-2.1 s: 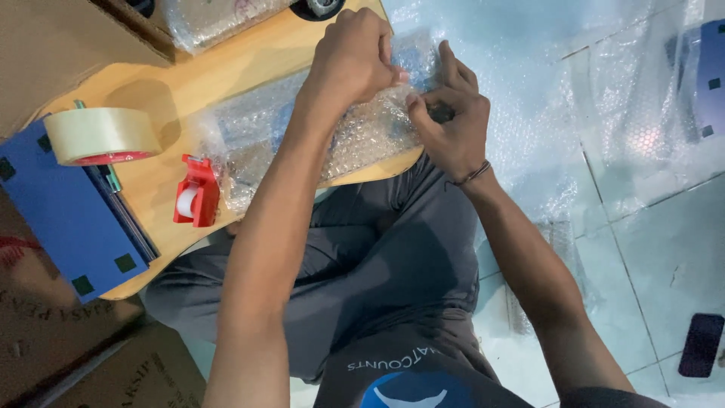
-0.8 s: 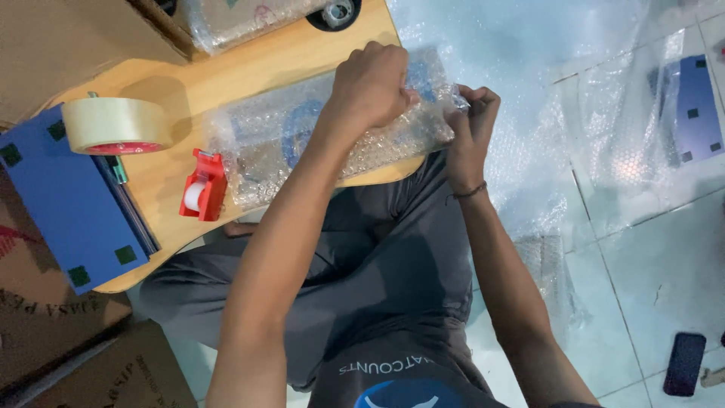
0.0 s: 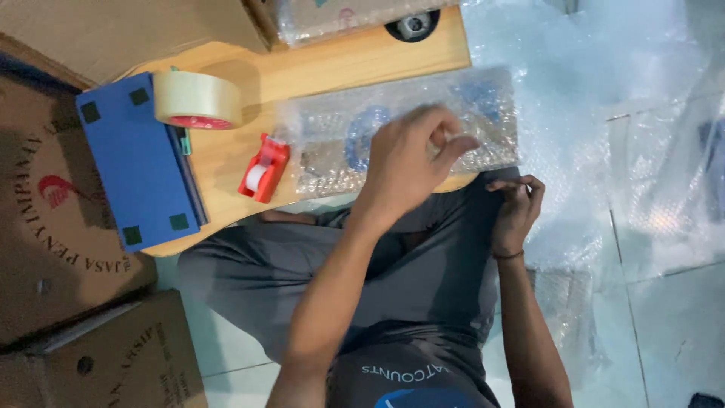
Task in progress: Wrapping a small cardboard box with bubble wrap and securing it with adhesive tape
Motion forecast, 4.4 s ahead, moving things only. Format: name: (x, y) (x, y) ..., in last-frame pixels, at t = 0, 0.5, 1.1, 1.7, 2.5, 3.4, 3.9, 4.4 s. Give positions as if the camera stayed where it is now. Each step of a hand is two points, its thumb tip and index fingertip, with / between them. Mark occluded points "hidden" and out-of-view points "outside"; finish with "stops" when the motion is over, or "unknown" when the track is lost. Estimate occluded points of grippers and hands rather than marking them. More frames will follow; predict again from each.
red tape dispenser: (264, 170) (264, 170) (278, 260) (277, 268) (292, 272) (303, 269) (291, 273) (238, 196)
short strip of clear tape: hidden hidden hidden hidden hidden hidden (367, 249) (379, 236)
left hand: (473, 138)/(454, 132) (295, 190)/(235, 163) (276, 276)/(251, 253) (269, 284)/(249, 259) (285, 284)/(263, 264) (296, 284)/(275, 268) (279, 287)/(260, 270) (245, 207)/(209, 197)
right hand: (523, 185)/(521, 179) (514, 183)/(507, 188) (285, 269)/(265, 243) (287, 265)/(301, 263) (351, 253)/(369, 252) (356, 250)/(376, 248) (376, 240)/(391, 241) (398, 245)/(395, 241)

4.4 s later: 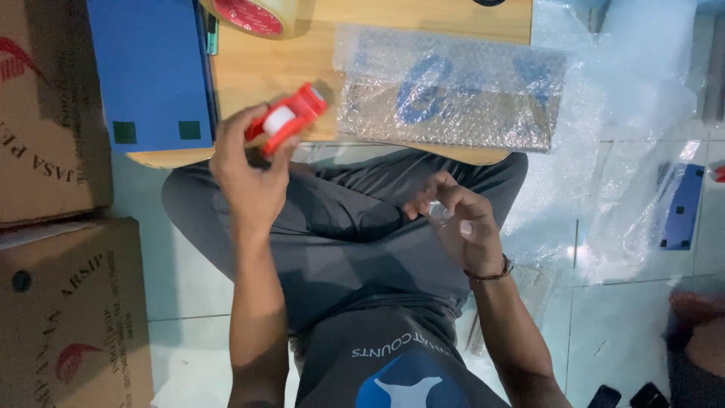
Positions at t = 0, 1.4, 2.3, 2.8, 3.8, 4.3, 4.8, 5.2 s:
red tape dispenser: (287, 118) (301, 91) stops
short strip of clear tape: (436, 211) (412, 117) (407, 81) (403, 80) (393, 84) (388, 93) hidden hidden
left hand: (297, 134)/(262, 107) (394, 99)/(388, 116) (410, 91)/(405, 85) (407, 69)/(373, 49) (392, 75)/(368, 64) (378, 90)/(366, 79) (389, 107)/(386, 96) (405, 131)/(382, 85)
right hand: (459, 226)/(449, 221) (431, 119)/(440, 114) (405, 92)/(410, 68) (401, 89)/(411, 73) (398, 105)/(399, 61) (399, 104)/(397, 62) (397, 94)/(400, 65) (409, 85)/(396, 65)

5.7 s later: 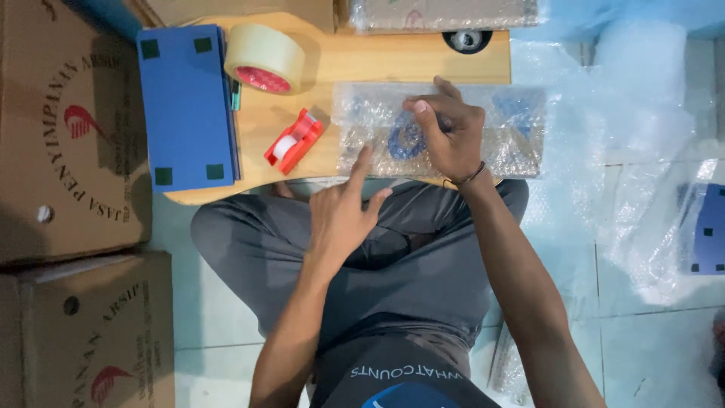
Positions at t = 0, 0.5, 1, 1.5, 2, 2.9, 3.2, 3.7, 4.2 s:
bubble-wrapped cardboard box with blue logo: (439, 130) (439, 130) (451, 135) (452, 146) (521, 208) outside outside outside outside
left hand: (384, 190)/(364, 145) (358, 216)/(345, 202) (414, 147)/(369, 115) (423, 140)/(386, 102) (472, 169)/(440, 135) outside outside (422, 3)/outside (431, 59)/(416, 15)
right hand: (414, 103)/(408, 105) (564, 117)/(585, 114) (547, 120)/(540, 139) (550, 154)/(533, 166) (618, 251)/(604, 258) (635, 10)/outside (587, 1)/outside outside (597, 4)/outside

